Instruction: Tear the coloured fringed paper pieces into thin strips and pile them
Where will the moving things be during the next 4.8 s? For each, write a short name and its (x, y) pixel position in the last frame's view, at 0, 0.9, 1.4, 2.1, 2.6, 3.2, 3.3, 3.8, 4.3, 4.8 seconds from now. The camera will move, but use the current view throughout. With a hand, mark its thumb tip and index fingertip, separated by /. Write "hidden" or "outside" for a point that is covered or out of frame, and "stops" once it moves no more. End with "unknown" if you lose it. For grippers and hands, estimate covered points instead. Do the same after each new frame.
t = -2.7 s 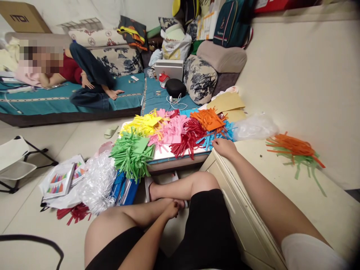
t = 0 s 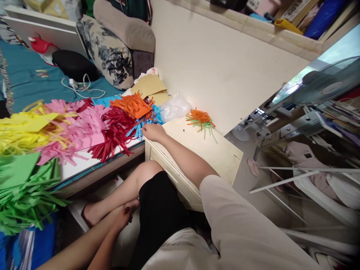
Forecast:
left hand: (134, 208)/(133, 211) (137, 205)/(135, 205) (134, 206)/(133, 211) (136, 208)/(135, 212) (136, 208)/(134, 214) (135, 209)/(134, 212) (135, 210)/(133, 212) (137, 207)/(134, 212) (134, 206)/(132, 211) (121, 150)/(121, 153)
right hand: (142, 129)/(145, 134) (135, 129)/(135, 132) (121, 127)/(121, 129) (160, 116)/(156, 112) (148, 118)/(151, 116) (158, 93)/(158, 83) (160, 94)/(159, 86) (155, 108)/(151, 108) (154, 127)/(145, 118) (148, 117)/(146, 118)

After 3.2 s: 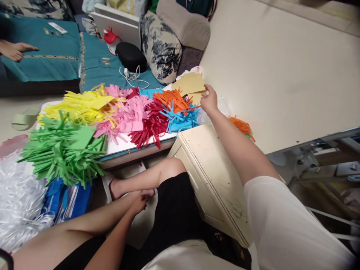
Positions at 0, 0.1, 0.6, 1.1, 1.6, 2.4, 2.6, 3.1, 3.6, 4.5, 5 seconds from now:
blue fringed paper sheet: hidden hidden hidden (178, 118) (179, 116) (245, 82) (270, 132) (212, 182) (210, 175) (218, 175) (220, 181)
left hand: (150, 199)/(148, 201) (150, 199)/(148, 201) (152, 197)/(148, 201) (150, 196)/(148, 200) (155, 143)/(154, 146) (143, 164)/(141, 166) (153, 160)/(152, 158) (216, 171)/(209, 171) (203, 164)/(201, 170) (203, 164)/(210, 159) (209, 188)/(212, 186)
right hand: (200, 94)/(202, 84) (202, 95)/(202, 87) (194, 108)/(189, 107) (186, 127)/(180, 116) (185, 116)/(182, 116) (280, 74)/(261, 82) (304, 144)/(293, 137) (218, 163)/(215, 159) (215, 158)/(208, 153) (224, 173)/(239, 176) (258, 163)/(260, 162)

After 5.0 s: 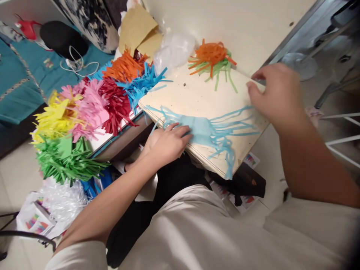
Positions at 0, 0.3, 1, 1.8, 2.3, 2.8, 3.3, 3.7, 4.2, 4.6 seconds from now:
blue fringed paper sheet: (198, 130) (196, 129) (195, 129) (190, 129) (190, 127) (196, 129) (195, 129) (193, 134) (193, 130) (193, 131)
left hand: (186, 141)/(191, 138) (189, 137)/(190, 139) (182, 125)/(184, 121) (171, 124)/(175, 119) (202, 149)/(205, 137) (201, 149)/(196, 128) (199, 151)/(196, 129) (180, 142)/(189, 137) (183, 130)/(180, 132) (180, 128)/(177, 129)
right hand: (238, 89)/(242, 87) (200, 142)/(201, 142) (206, 124)/(210, 132) (206, 124)/(208, 131) (205, 124)/(207, 129) (206, 124)/(207, 129) (197, 144)/(192, 130) (200, 145)/(195, 138) (203, 129)/(204, 135) (204, 127)/(208, 133)

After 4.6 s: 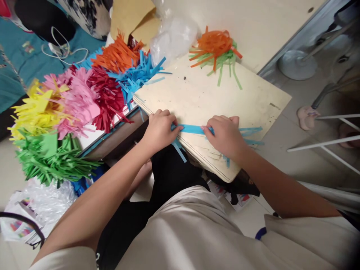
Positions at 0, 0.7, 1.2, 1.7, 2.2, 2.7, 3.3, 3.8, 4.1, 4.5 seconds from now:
blue fringed paper sheet: (192, 130) (185, 128) (194, 128) (191, 130) (190, 131) (191, 130) (192, 130) (189, 130) stops
left hand: (179, 127)/(175, 128) (159, 127)/(164, 118) (198, 154)/(196, 131) (177, 142)/(187, 133) (176, 131)/(179, 133) (176, 127)/(174, 130) (175, 125)/(174, 126) (171, 131)/(177, 134) (171, 129)/(175, 132) (172, 128)/(174, 131)
right hand: (205, 126)/(209, 133) (205, 125)/(209, 133) (206, 122)/(209, 126) (200, 138)/(196, 134) (200, 134)/(198, 138) (207, 128)/(208, 134) (208, 127)/(208, 131) (204, 136)/(197, 137) (201, 131)/(200, 135) (204, 131)/(202, 135)

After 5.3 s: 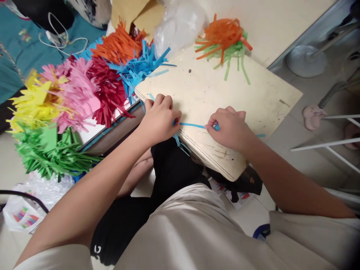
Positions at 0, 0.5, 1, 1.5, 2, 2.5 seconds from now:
blue fringed paper sheet: (192, 125) (194, 125) (192, 125) (192, 125) (186, 137) (147, 163)
left hand: (176, 121)/(175, 123) (177, 120)/(179, 119) (175, 125)/(184, 128) (182, 142)/(189, 124) (175, 138)/(176, 142) (142, 176)/(151, 176)
right hand: (209, 125)/(210, 129) (213, 121)/(213, 125) (208, 132)/(199, 131) (202, 134)/(199, 131) (193, 138)/(195, 142) (154, 166)/(165, 161)

